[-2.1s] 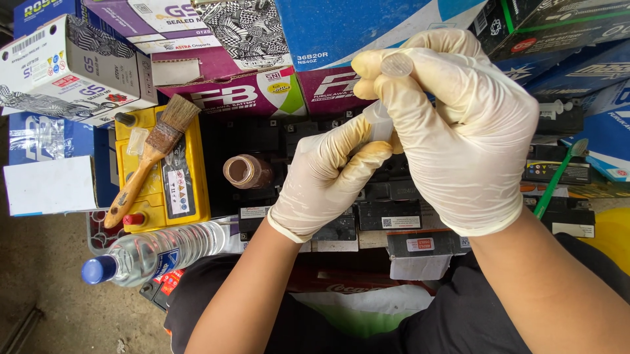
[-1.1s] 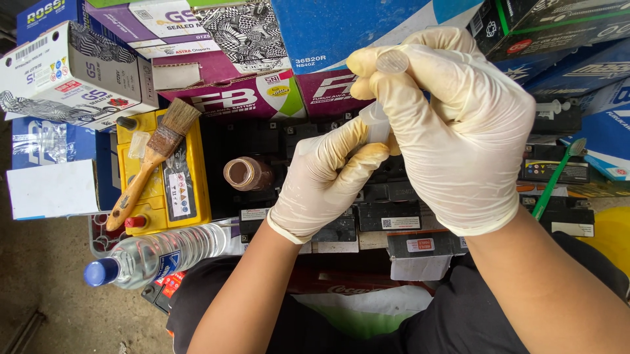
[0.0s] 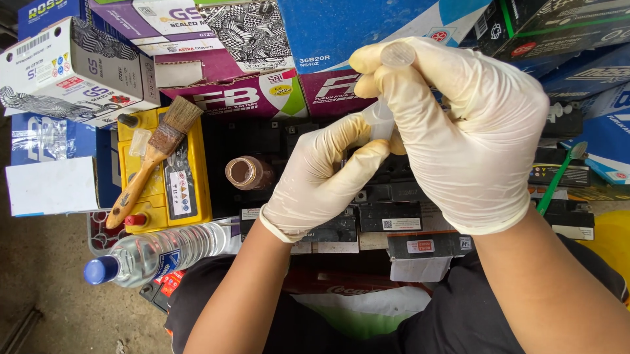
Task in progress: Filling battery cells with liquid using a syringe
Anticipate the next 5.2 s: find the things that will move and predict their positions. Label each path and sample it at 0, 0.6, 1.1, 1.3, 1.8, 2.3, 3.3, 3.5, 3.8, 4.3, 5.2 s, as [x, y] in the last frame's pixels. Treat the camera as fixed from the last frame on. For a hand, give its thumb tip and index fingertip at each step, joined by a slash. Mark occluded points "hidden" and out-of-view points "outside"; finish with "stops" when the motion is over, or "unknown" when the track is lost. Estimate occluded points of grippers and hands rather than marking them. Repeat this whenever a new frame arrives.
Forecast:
clear plastic syringe with needle: [381, 117] [381, 127] [388, 120] [383, 122] [387, 118] [388, 118] [388, 118] [390, 114] [389, 113] [397, 108] [391, 107]
left hand: [379, 148]/[396, 121] [366, 119]/[391, 87] [375, 122]/[396, 111] [374, 124]/[390, 78] [375, 123]/[398, 131] [376, 134]/[384, 93] [377, 131]/[395, 109] [381, 131]/[396, 114] [378, 131]/[395, 110] [381, 133]/[398, 102] [377, 135]/[408, 110]
right hand: [389, 60]/[366, 56] [390, 68]/[367, 56] [392, 66]/[378, 64] [387, 66]/[368, 69] [399, 60]/[381, 60] [387, 65]/[376, 76] [392, 57]/[370, 57] [401, 55]/[389, 57] [396, 48]/[379, 66] [410, 27]/[377, 43] [406, 59]/[385, 38]

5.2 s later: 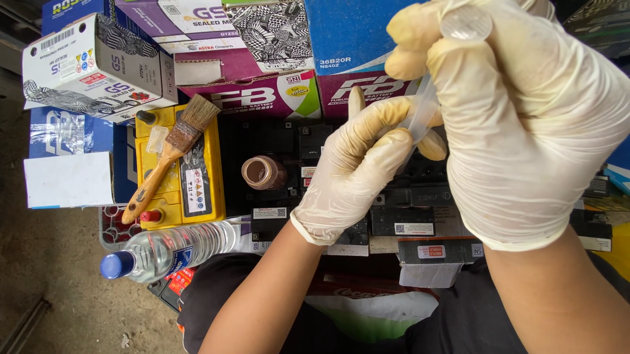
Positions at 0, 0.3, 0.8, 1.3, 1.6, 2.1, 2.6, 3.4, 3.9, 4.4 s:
clear plastic syringe with needle: [422, 110] [419, 117] [296, 124] [332, 261] [327, 283] [303, 277] [308, 262] [292, 248] [288, 243] [284, 240]
left hand: [404, 138]/[434, 113] [403, 144]/[424, 125] [337, 173]/[365, 147] [339, 294]/[346, 278] [333, 284]/[326, 292] [288, 288]/[293, 268] [271, 226]/[303, 208] [266, 210]/[292, 203] [263, 207]/[290, 202] [261, 208]/[289, 203]
right hand: [450, 62]/[420, 40] [482, 91]/[445, 51] [511, 154]/[467, 69] [372, 225]/[308, 221] [410, 196]/[331, 220] outside/[292, 283] [323, 325]/[297, 260] [298, 350]/[282, 244] [288, 320]/[279, 242] [289, 312]/[279, 240]

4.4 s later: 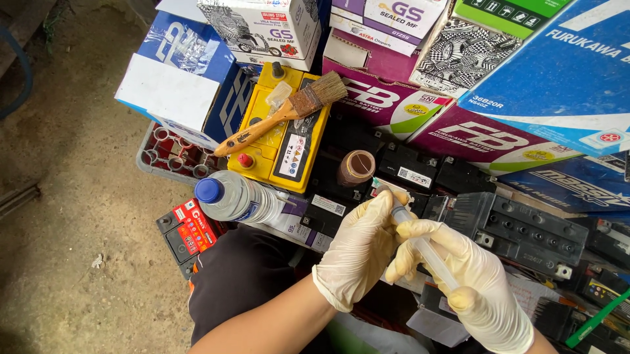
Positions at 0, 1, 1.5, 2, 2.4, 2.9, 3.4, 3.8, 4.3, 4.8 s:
clear plastic syringe with needle: [411, 231] [409, 230] [404, 220] [402, 218] [402, 216] [403, 226] [406, 224] [399, 211] stops
right hand: [466, 297]/[399, 230] [468, 291]/[393, 218] [455, 282]/[394, 227] [449, 278]/[394, 227] [446, 277]/[394, 228] [451, 273]/[386, 214] [452, 269]/[390, 212] [444, 270]/[390, 224] [442, 265]/[395, 228] [437, 261]/[395, 232]

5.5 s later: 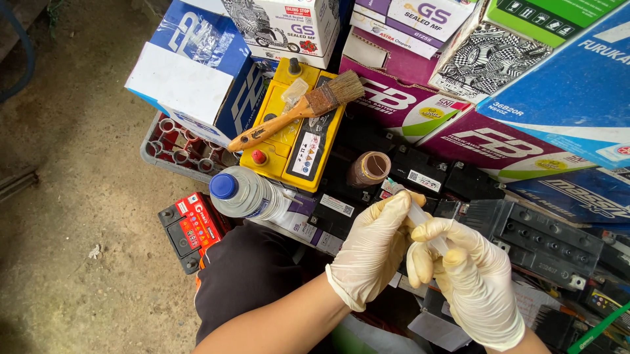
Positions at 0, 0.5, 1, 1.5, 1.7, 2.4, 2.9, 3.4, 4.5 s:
clear plastic syringe with needle: [418, 215] [419, 213] [441, 227] outside outside outside [618, 217] [608, 218] [618, 209]
left hand: [401, 195]/[424, 202] [402, 195]/[424, 202] [427, 211]/[447, 229] [533, 263]/[522, 278] [547, 207]/[545, 205] [589, 238]/[605, 211] [575, 235]/[588, 211] [572, 234]/[580, 213] [578, 232]/[585, 210]
right hand: [454, 256]/[416, 236] [450, 246]/[417, 237] [452, 269]/[444, 242] outside outside outside outside outside outside

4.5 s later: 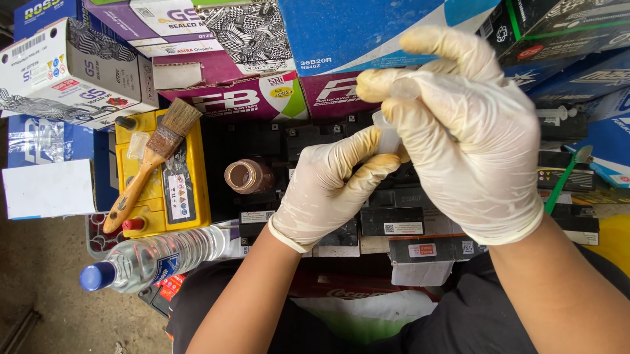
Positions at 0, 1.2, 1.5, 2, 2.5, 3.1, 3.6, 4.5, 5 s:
clear plastic syringe with needle: [388, 133] [389, 129] [395, 126] [410, 125] [419, 118] [477, 153] [308, 228] [279, 238] [276, 230]
left hand: [391, 163]/[394, 136] [390, 168]/[396, 136] [392, 169]/[399, 133] [397, 172]/[407, 134] [378, 166]/[391, 123] [334, 249]/[372, 245] [263, 208]/[300, 206] [265, 200]/[303, 203] [262, 201]/[295, 206]
right hand: [394, 100]/[369, 79] [405, 71]/[373, 62] [414, 57]/[378, 39] [396, 82]/[395, 43] [386, 129]/[399, 126] [485, 152]/[487, 112] [331, 267]/[317, 213] [261, 348]/[266, 228] [290, 295]/[279, 218]

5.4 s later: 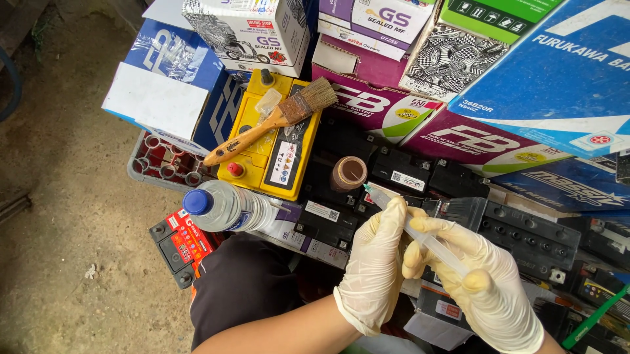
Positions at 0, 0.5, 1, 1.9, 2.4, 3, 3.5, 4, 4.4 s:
clear plastic syringe with needle: [411, 226] [407, 220] [409, 229] outside [617, 216] [597, 190] [577, 199] [580, 203] [571, 203]
left hand: [395, 199]/[426, 223] [398, 202]/[427, 224] [397, 204]/[412, 233] [457, 179]/[441, 220] [471, 159]/[443, 197] [558, 220]/[558, 213] [546, 221]/[549, 207] [544, 224]/[553, 207] [538, 225]/[549, 205]
right hand: [481, 276]/[414, 224] [447, 261]/[413, 232] [405, 274]/[419, 216] outside [596, 202]/outside [590, 190]/[602, 174] [629, 181]/[599, 167] outside/[599, 175] [626, 189]/[585, 174]

